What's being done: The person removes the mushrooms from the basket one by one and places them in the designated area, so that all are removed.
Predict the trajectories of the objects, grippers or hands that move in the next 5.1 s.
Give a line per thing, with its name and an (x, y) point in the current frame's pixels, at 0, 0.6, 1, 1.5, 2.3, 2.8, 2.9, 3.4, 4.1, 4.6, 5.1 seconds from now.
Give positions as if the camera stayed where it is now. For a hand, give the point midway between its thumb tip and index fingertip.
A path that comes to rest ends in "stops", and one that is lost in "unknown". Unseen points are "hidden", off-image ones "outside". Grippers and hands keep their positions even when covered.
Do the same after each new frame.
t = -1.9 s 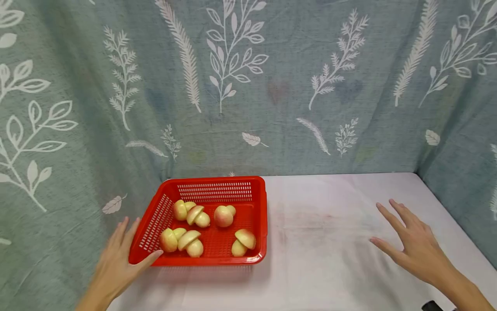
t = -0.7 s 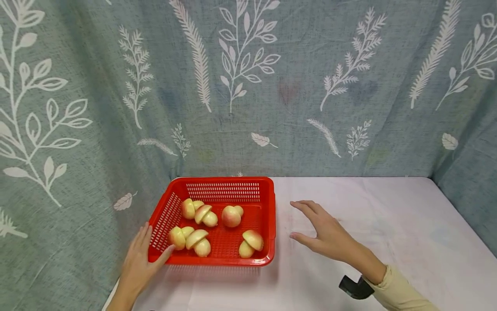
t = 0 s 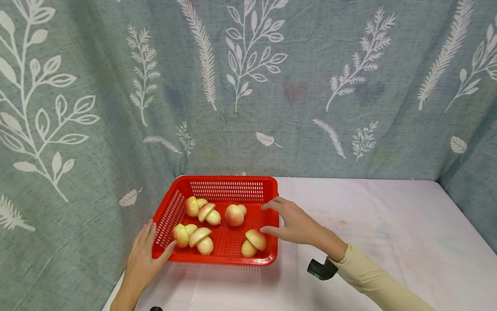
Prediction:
yellow and red toy mushroom: (253, 243) (253, 243) (253, 243) (251, 245) (249, 221) (261, 211) (264, 210) (278, 204) (289, 201) (292, 203) (292, 205)
right hand: (252, 220) (234, 227) (234, 237) (232, 243) (236, 221) (248, 210) (250, 209) (264, 203) (277, 200) stops

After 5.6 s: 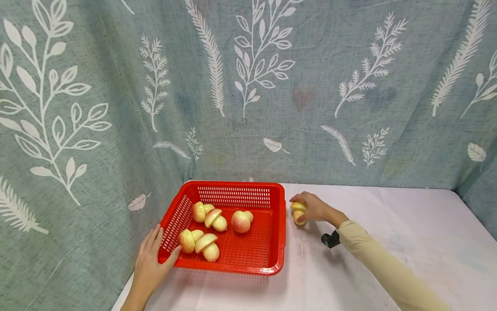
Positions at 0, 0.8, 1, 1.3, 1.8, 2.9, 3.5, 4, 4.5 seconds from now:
yellow and red toy mushroom: (241, 221) (241, 221) (241, 221) (241, 221) (241, 221) (241, 221) (239, 222) (238, 212) (244, 207)
right hand: (284, 211) (281, 201) (280, 197) (271, 194) (253, 193) (230, 212) (227, 221) (227, 214) (232, 208)

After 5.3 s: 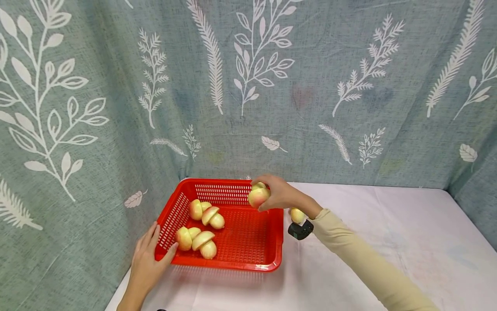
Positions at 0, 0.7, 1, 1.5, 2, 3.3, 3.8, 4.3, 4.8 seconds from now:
yellow and red toy mushroom: (259, 196) (274, 196) (280, 196) (295, 197) (306, 201) (321, 211) stops
right hand: (245, 197) (260, 196) (267, 196) (280, 196) (292, 201) (308, 211) stops

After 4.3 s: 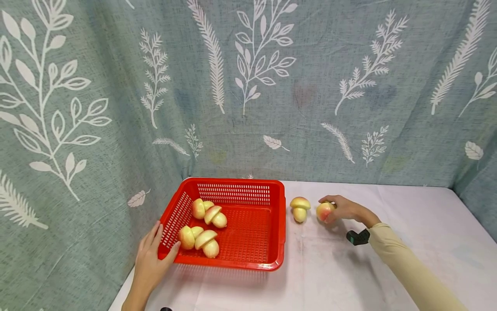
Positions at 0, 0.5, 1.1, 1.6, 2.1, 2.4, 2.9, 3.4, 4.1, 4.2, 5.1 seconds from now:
right hand: (312, 211) (310, 210) (308, 203) (298, 192) (282, 190) (272, 190) (254, 192) (237, 196) (218, 207) (216, 209) (203, 221)

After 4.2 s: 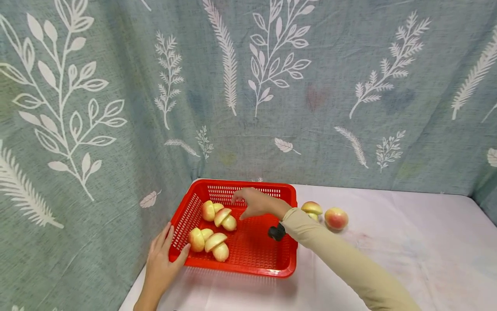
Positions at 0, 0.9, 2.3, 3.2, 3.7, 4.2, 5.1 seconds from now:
yellow and red toy mushroom: (225, 219) (222, 217) (239, 205) (260, 201) (277, 198) (299, 195) (323, 196)
right hand: (226, 212) (213, 223) (227, 208) (248, 203) (264, 198) (287, 196) (311, 197)

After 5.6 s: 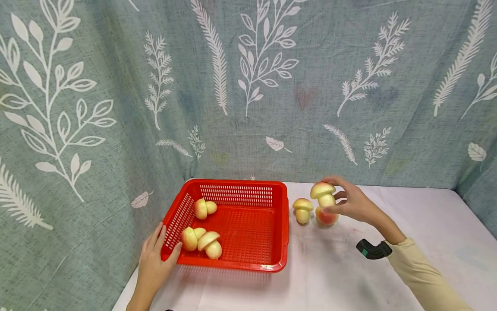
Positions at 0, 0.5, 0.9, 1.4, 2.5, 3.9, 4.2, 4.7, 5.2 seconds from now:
yellow and red toy mushroom: (324, 194) (335, 198) (342, 200) (347, 203) (353, 208) (349, 213) stops
right hand: (311, 196) (321, 198) (329, 199) (334, 201) (341, 208) (326, 190) (311, 189) (287, 191) (265, 196)

